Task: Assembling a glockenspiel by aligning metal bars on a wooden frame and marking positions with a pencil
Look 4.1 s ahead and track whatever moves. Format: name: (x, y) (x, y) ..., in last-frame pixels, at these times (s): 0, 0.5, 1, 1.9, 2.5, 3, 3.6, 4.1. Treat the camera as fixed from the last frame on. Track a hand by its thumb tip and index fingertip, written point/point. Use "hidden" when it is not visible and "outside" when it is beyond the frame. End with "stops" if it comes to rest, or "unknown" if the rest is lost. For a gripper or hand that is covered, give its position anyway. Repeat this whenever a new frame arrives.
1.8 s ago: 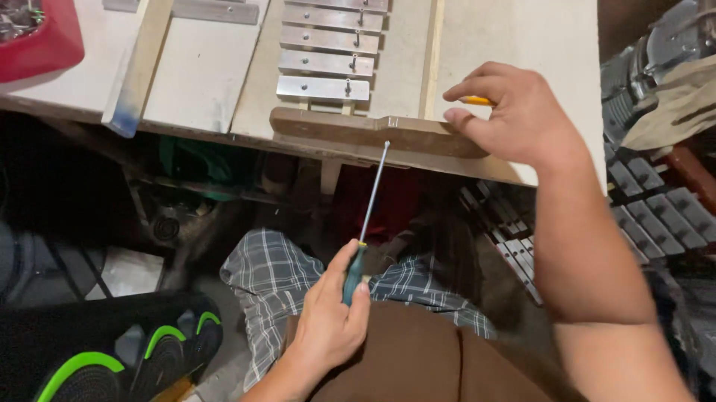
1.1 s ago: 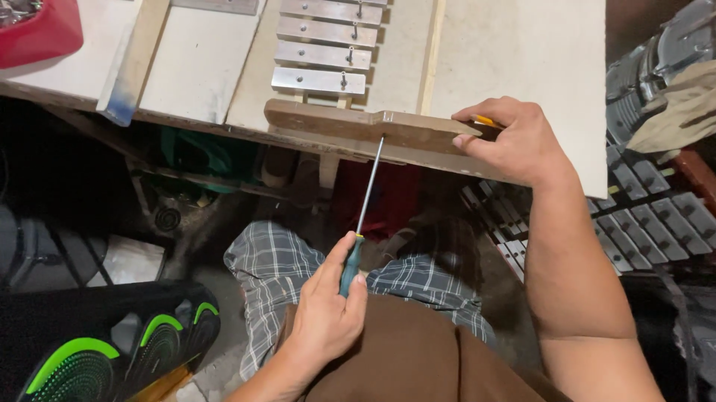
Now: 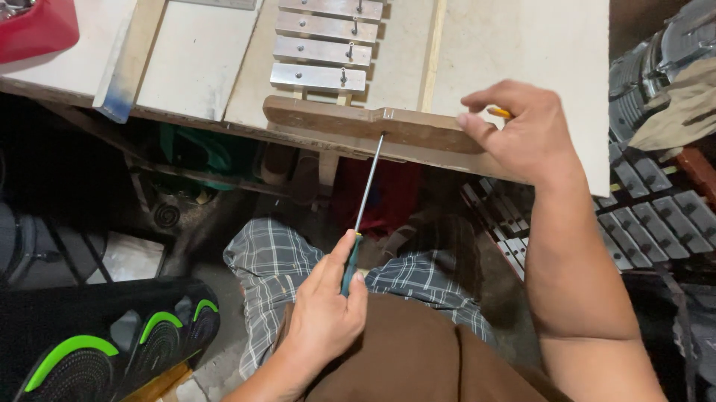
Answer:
green and yellow handled screwdriver: (360, 220) (354, 221) (358, 218) (347, 215) (338, 210) (257, 218) (318, 241) (290, 226)
yellow pencil: (503, 113) (398, 106) (396, 106) (396, 108) (398, 104) (412, 213) (372, 187) (343, 165)
left hand: (358, 276)/(348, 232) (353, 283)/(354, 234) (362, 279)/(355, 227) (345, 274)/(349, 228) (327, 258)/(320, 216) (273, 263)/(258, 245) (311, 281)/(304, 258) (286, 265)/(277, 243)
right hand: (457, 120)/(460, 107) (407, 111)/(410, 123) (408, 113)/(413, 125) (402, 117)/(398, 124) (404, 114)/(402, 114) (402, 190)/(383, 200) (334, 192)/(337, 164) (296, 172)/(305, 148)

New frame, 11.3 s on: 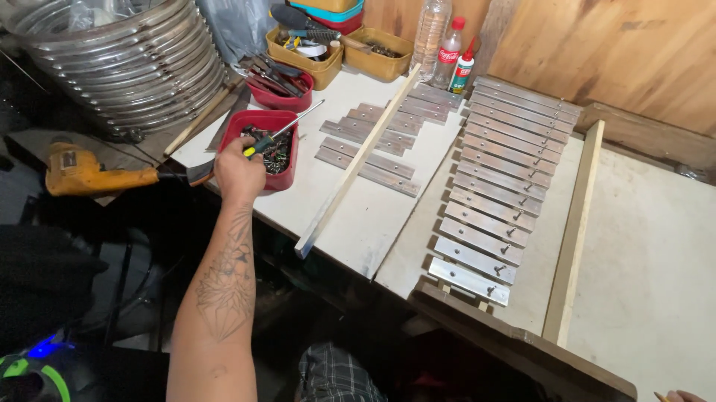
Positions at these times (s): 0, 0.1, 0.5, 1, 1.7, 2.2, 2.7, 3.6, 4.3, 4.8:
green and yellow handled screwdriver: (280, 132) (284, 134) (285, 139) (281, 152) (281, 152) hidden hidden hidden hidden hidden
yellow pencil: hidden hidden hidden outside (486, 383) (491, 378) (494, 376) stops
left hand: (258, 154)/(253, 140) (263, 157)/(259, 143) (264, 159)/(254, 137) outside (487, 393)/(488, 378) (491, 384)/(495, 379) (492, 384)/(498, 380) (492, 381)/(500, 376) (497, 383)/(498, 381) (500, 384)/(498, 393)

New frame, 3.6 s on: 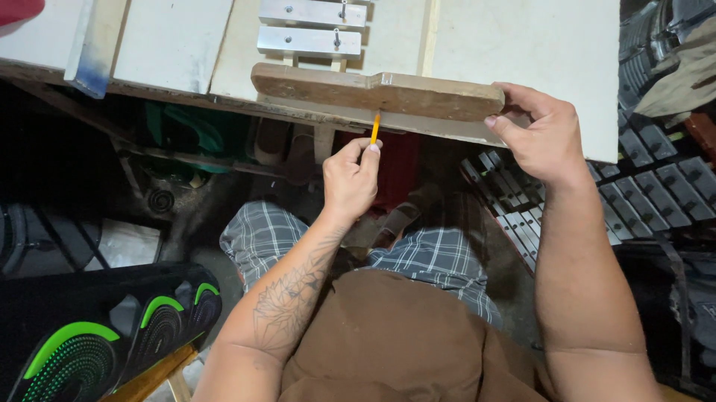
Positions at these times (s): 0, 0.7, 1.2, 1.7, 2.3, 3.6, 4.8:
yellow pencil: (374, 141) (375, 139) (373, 141) (370, 147) (363, 170) (370, 134) (361, 169)
left hand: (371, 148)/(380, 142) (374, 145)/(379, 148) (375, 144)/(379, 156) (376, 146)/(375, 152) (375, 139)/(376, 143) (370, 139)/(374, 132) (374, 126)/(375, 126)
right hand: (487, 120)/(492, 93) (491, 120)/(492, 89) (442, 83)/(438, 65) (394, 88)/(390, 86) (394, 87)/(390, 87) (491, 102)/(496, 84) (487, 105)/(492, 86)

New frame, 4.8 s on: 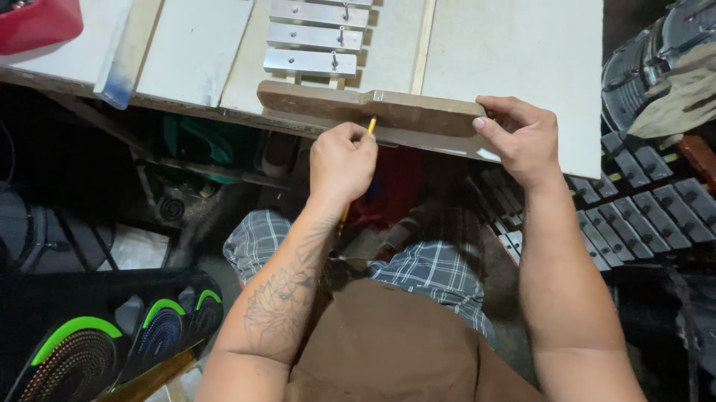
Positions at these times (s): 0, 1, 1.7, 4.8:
yellow pencil: (356, 176) (216, 219) (117, 191) outside
left hand: (368, 137)/(369, 137) (216, 223)/(216, 210) (102, 180)/(48, 159) outside
right hand: (475, 120)/(479, 102) (502, 110)/(498, 91) (509, 115)/(503, 100) unknown

